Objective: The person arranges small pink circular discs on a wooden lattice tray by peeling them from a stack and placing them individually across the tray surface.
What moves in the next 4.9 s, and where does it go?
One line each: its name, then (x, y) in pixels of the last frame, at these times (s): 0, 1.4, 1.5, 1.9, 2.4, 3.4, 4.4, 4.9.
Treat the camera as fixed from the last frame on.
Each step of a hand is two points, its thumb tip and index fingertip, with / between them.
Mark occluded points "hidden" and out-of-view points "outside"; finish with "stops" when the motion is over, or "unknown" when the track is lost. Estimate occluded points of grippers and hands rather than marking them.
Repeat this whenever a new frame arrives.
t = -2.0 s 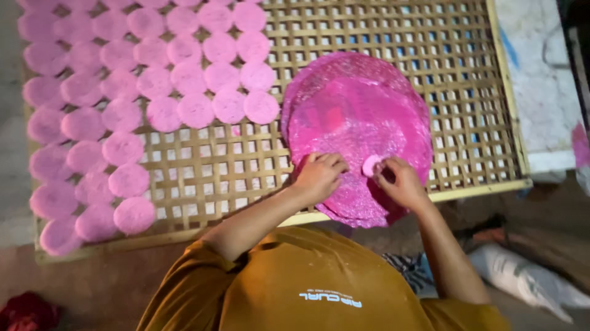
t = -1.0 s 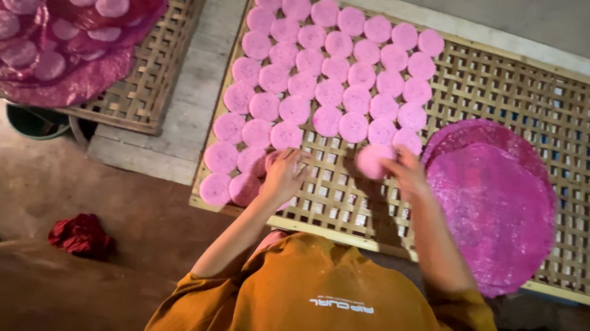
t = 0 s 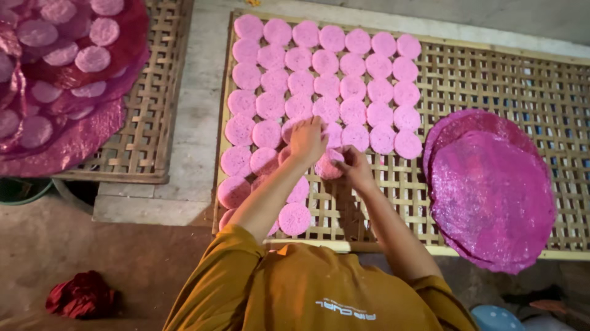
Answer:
pink disc: hidden (498, 172) (498, 172) (490, 165) (483, 158) (335, 201) (316, 190) (310, 195)
pink disc: hidden (473, 196) (473, 196) (473, 196) (473, 196) (473, 196) (465, 198) (337, 217)
round magenta sheet with printed markings: (491, 198) (507, 191) outside outside outside stops
left hand: (326, 135)/(322, 127) (434, 175)/(438, 166) (447, 178)/(450, 168) (486, 169)/(483, 156) (474, 157)/(478, 155) (334, 208)/(326, 197) (348, 213)/(352, 199) (316, 233)/(316, 226)
right hand: (333, 162)/(335, 153) (542, 193)/(549, 190) outside outside (578, 189)/(581, 181) (346, 202)/(346, 195) (479, 203)/(482, 191) (354, 224)/(354, 216)

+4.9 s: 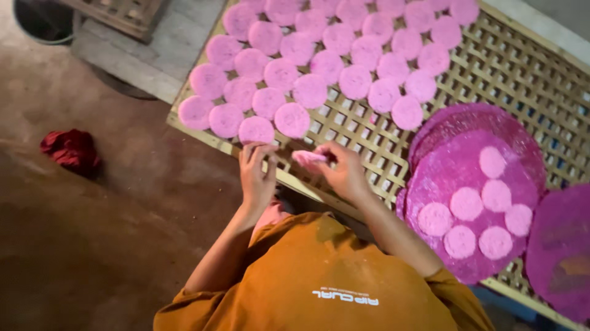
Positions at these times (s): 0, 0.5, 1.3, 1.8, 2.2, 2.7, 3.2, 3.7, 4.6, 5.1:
pink disc: (310, 159) (312, 159) (254, 131) stops
pink disc: (492, 162) (492, 162) (558, 150) (443, 133) (338, 120) (310, 89) stops
pink disc: (466, 203) (466, 203) (484, 191) (427, 192) (304, 157) (303, 132) (297, 130) (294, 116) stops
pink disc: (435, 219) (435, 219) (435, 219) (435, 219) (435, 219) (435, 219) (435, 219) (400, 204) (281, 148) (305, 144)
pink disc: (495, 243) (495, 243) (495, 243) (495, 243) (495, 243) (495, 243) (495, 243) (495, 243) (495, 243) (482, 218)
left hand: (273, 156)/(274, 149) (305, 161)/(310, 152) (478, 193)/(476, 175) (417, 195)/(424, 173) (305, 161)/(302, 146) (306, 149)/(305, 119) (278, 132)/(278, 111) (282, 115)/(283, 103) (274, 123)/(275, 114) (385, 189)/(395, 181)
right hand: (315, 161)/(318, 154) (378, 167)/(379, 162) (576, 156)/(569, 152) (440, 137)/(441, 126) (343, 123)/(347, 115) (321, 144)/(317, 140) (310, 138)/(319, 124) (405, 199)/(417, 192) (281, 179)/(278, 167) (465, 205)/(485, 206)

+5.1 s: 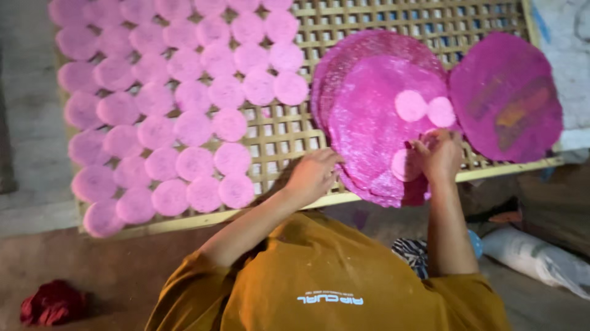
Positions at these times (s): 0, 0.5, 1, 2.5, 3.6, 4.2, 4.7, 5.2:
pink disc: (433, 147) (451, 136) (276, 131) (292, 115) stops
pink disc: (406, 165) (396, 163) (248, 176) (270, 119) stops
pink disc: (442, 111) (442, 111) (442, 111) (413, 102) (311, 138) (300, 153) (305, 147) (305, 147)
pink disc: (410, 105) (410, 105) (410, 105) (410, 105) (255, 143) (271, 155) (272, 150) (272, 150)
pink disc: hidden hidden hidden hidden hidden hidden (367, 128) (381, 117)
round magenta plastic sheet: (389, 127) (389, 127) (389, 127) (389, 127) (389, 127) (389, 127) (415, 123) hidden
left hand: (339, 173)/(342, 162) (396, 169)/(395, 157) (243, 175)/(234, 166) (331, 124)/(337, 109) (252, 143)/(247, 135) (264, 157)/(259, 142) (309, 154)/(308, 133) (379, 119)/(373, 103)
right hand: (414, 144)/(429, 136) (468, 134)/(469, 136) (277, 127)/(276, 116) (397, 109)/(409, 99) (320, 138)/(315, 127) (304, 146)/(307, 133) (381, 120)/(383, 119) unknown

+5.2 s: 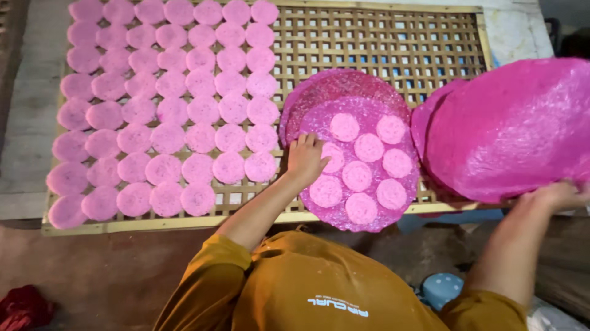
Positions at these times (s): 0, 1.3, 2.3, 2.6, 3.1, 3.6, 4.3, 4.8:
pink disc: (330, 158) (215, 221) (235, 242) stops
pink disc: (344, 127) (315, 168) (274, 227) (260, 247) stops
pink disc: (325, 191) (325, 191) (316, 227) (312, 177) (258, 28) (268, 40) stops
pink disc: (391, 129) (391, 129) (391, 129) (391, 129) (374, 134) (356, 140) (371, 164) (311, 47)
stack of round magenta plastic sheets: (350, 150) (350, 150) (350, 150) (350, 150) (313, 157) (328, 184) (336, 179) (335, 174)
left hand: (328, 160)/(322, 144) (217, 219)/(208, 210) (276, 219)/(278, 205) (284, 204)/(284, 182) (286, 184)/(280, 163) (281, 164)/(279, 148) (302, 159)/(290, 145) (306, 162)/(295, 145)

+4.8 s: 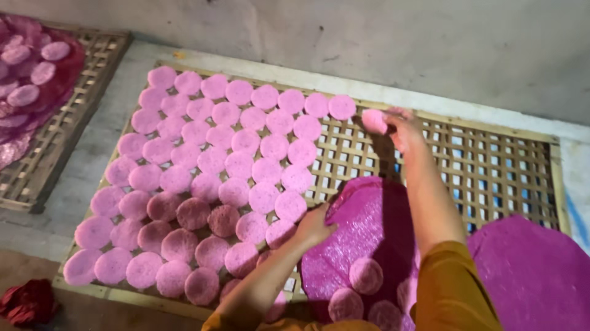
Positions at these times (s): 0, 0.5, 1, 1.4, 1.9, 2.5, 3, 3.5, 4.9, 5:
pink disc: (342, 107) (342, 107) (346, 101) (369, 119) stops
pink disc: (374, 120) (383, 120) (375, 117) (369, 115) (370, 109) (394, 125) stops
pink disc: hidden hidden hidden hidden hidden (394, 210) (326, 165) (348, 152) (358, 141) (358, 141)
pink disc: (407, 294) (407, 294) (407, 294) (407, 294) (407, 294) (380, 247) (323, 199) (317, 214) (388, 149) (387, 148)
pink disc: (384, 315) hidden hidden hidden hidden (356, 261) (308, 238) (308, 238) (306, 251) (306, 250)
pink disc: (366, 276) (366, 276) (366, 276) (366, 276) (366, 276) (342, 229) (279, 217) stops
pink disc: (346, 305) (346, 305) (346, 305) (346, 305) (346, 305) (324, 267) (261, 253) stops
stack of round magenta plastic sheets: (364, 250) (359, 242) (357, 245) (355, 239) (358, 242) (349, 214) (288, 192) (276, 207) stops
left hand: (337, 226)/(331, 206) (337, 226)/(327, 205) (337, 229)/(326, 204) (336, 223)/(326, 205) (337, 226)/(328, 205) (306, 207)/(304, 195) (281, 199)/(272, 178) (312, 214)/(308, 201) (295, 251)/(296, 239) (299, 251)/(299, 243)
right hand: (386, 117)/(389, 109) (349, 106)/(356, 98) (355, 103)/(358, 95) (371, 114)/(377, 103) (374, 113)/(381, 101) (428, 160)/(430, 153) (344, 184)/(345, 174) (360, 146)/(356, 144) (390, 148)/(400, 137) (389, 147)/(400, 135)

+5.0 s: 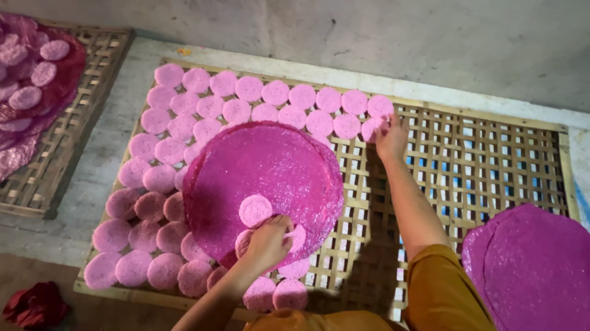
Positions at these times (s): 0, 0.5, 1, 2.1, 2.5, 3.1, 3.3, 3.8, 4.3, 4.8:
pink disc: (293, 237) (348, 188) (343, 151) (337, 143) stops
pink disc: (255, 211) (255, 211) (250, 216) (374, 157) (369, 145) stops
pink disc: (246, 243) (246, 243) (246, 243) (246, 243) (246, 243) (271, 232) (348, 216) (386, 219) (384, 184) (336, 162)
stack of round magenta plastic sheets: (263, 194) (263, 194) (263, 194) (265, 198) (264, 183) (260, 177) (269, 179) (287, 175) (270, 177) (191, 200)
left hand: (289, 238)/(289, 230) (310, 218)/(308, 201) (252, 222)/(240, 212) (223, 222)/(183, 199) (234, 221)/(208, 209) (233, 212)/(227, 200) (227, 194)/(198, 183) (234, 171)/(214, 161) (225, 173)/(204, 154) (143, 207)/(132, 196)
right hand: (376, 128)/(387, 116) (354, 188)/(349, 178) (350, 152)/(355, 142) (380, 152)/(384, 147) (333, 170)/(339, 160) (299, 222)/(300, 213) (367, 211)/(369, 202) (405, 216)/(407, 210) (398, 176)/(400, 171) (346, 158)/(352, 148)

